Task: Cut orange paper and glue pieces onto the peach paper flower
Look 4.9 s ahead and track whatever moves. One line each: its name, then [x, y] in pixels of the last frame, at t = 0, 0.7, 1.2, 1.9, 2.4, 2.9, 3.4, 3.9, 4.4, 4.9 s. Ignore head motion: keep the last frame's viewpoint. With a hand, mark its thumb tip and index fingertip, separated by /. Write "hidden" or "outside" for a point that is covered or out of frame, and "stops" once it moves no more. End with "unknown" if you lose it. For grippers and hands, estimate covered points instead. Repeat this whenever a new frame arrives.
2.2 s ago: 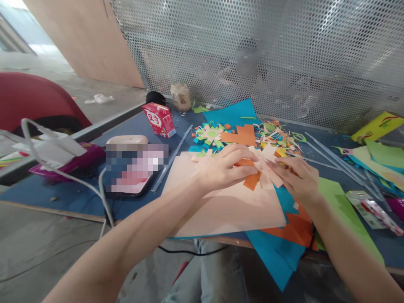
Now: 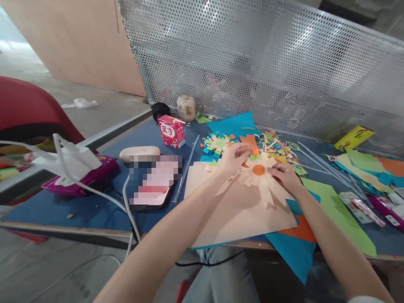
peach paper flower with orange center: [259, 170] [254, 175] [253, 177] [245, 184] stops
scissors with red and yellow handles: hidden hidden hidden [279, 171] [279, 172] [278, 172] [283, 164] [291, 158] [260, 163] [263, 156]
left hand: [250, 153]/[250, 145] [248, 154]/[247, 149] [249, 156]/[247, 150] [230, 155]/[231, 145] [228, 157]/[234, 155] [228, 156]/[232, 155] [227, 158]/[232, 154] [229, 157]/[233, 156] [230, 155]/[230, 151] [236, 149]/[236, 148]
right hand: [266, 169]/[271, 176] [260, 174]/[267, 180] [260, 176]/[265, 182] [277, 164]/[274, 166] [282, 177]/[282, 176] [282, 181]/[280, 181] [283, 166]/[283, 169] [305, 158]/[295, 159] [272, 171]/[266, 169] [276, 167]/[270, 164]

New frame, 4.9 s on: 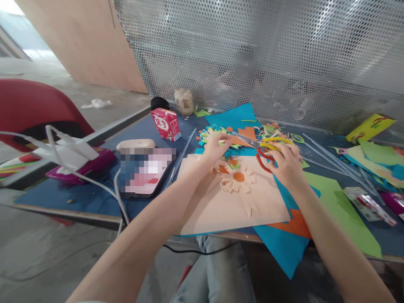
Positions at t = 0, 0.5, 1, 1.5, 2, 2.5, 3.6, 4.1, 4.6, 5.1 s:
scissors with red and yellow handles: [259, 147] [263, 146] [275, 143] [280, 145] [283, 154] [294, 145] [285, 148] [277, 151] [278, 151] [281, 152]
notched orange paper sheet: [246, 136] [246, 136] [246, 136] [250, 139] [265, 148] [256, 154] [216, 115] [214, 115] [241, 124] [252, 147]
left hand: [231, 141]/[232, 140] [241, 143]/[240, 143] [227, 147]/[228, 132] [231, 146]/[234, 141] [243, 138]/[248, 140] [236, 137]/[239, 134] [227, 125]/[224, 127] [224, 126]/[223, 129] [239, 138]/[239, 137] [250, 153]/[249, 151]
right hand: [273, 159]/[266, 157] [267, 160]/[269, 156] [272, 154]/[283, 152] [278, 149]/[280, 147] [280, 146]/[285, 148] [274, 151]/[285, 147] [276, 152]/[282, 154] [272, 154]/[273, 154] [273, 155]/[277, 151] [269, 157]/[280, 151]

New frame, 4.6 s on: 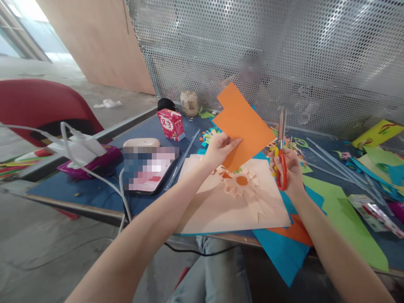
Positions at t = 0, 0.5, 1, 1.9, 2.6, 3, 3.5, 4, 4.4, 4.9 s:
scissors with red and yellow handles: [280, 154] [283, 155] [290, 153] [265, 169] [268, 168] stops
notched orange paper sheet: [243, 126] [253, 149] [234, 119] [228, 123] [249, 128] [249, 127] [247, 128] [247, 129] [247, 131] [249, 133]
left hand: [241, 140]/[241, 140] [252, 155]/[250, 153] [230, 131]/[227, 129] [234, 133]/[232, 131] [244, 142]/[240, 144] [242, 141]/[239, 149] [241, 141]/[234, 150] [241, 141]/[235, 148] [243, 144]/[238, 151] [248, 148]/[242, 151]
right hand: [274, 158]/[279, 154] [271, 160]/[282, 154] [278, 160]/[284, 156] [257, 170]/[263, 170] [261, 164]/[266, 169] [262, 164]/[266, 169] [261, 165]/[266, 169] stops

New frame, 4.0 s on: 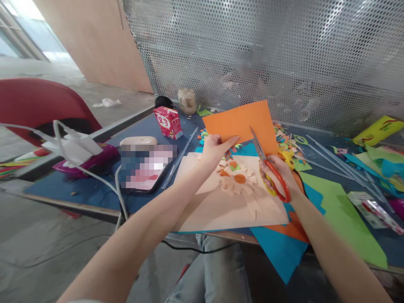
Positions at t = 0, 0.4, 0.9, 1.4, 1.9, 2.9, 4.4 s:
notched orange paper sheet: [244, 125] [244, 127] [246, 130] [248, 134] [248, 139] [242, 140] [240, 125]
left hand: [238, 139]/[232, 146] [241, 141]/[235, 148] [245, 145]/[240, 148] [246, 148]/[239, 154] [249, 154]/[240, 160] [240, 152]/[236, 143] [235, 137]/[230, 133]

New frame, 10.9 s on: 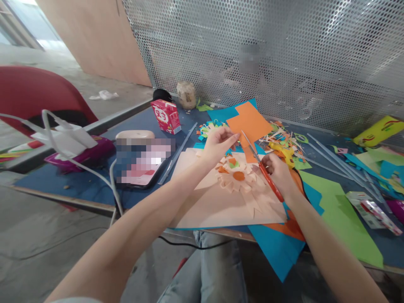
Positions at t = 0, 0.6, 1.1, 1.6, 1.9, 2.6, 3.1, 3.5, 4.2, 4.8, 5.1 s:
notched orange paper sheet: [250, 122] [252, 121] [254, 120] [255, 121] [255, 121] [254, 120] [255, 121] [255, 121] [257, 125] [253, 126] [255, 129]

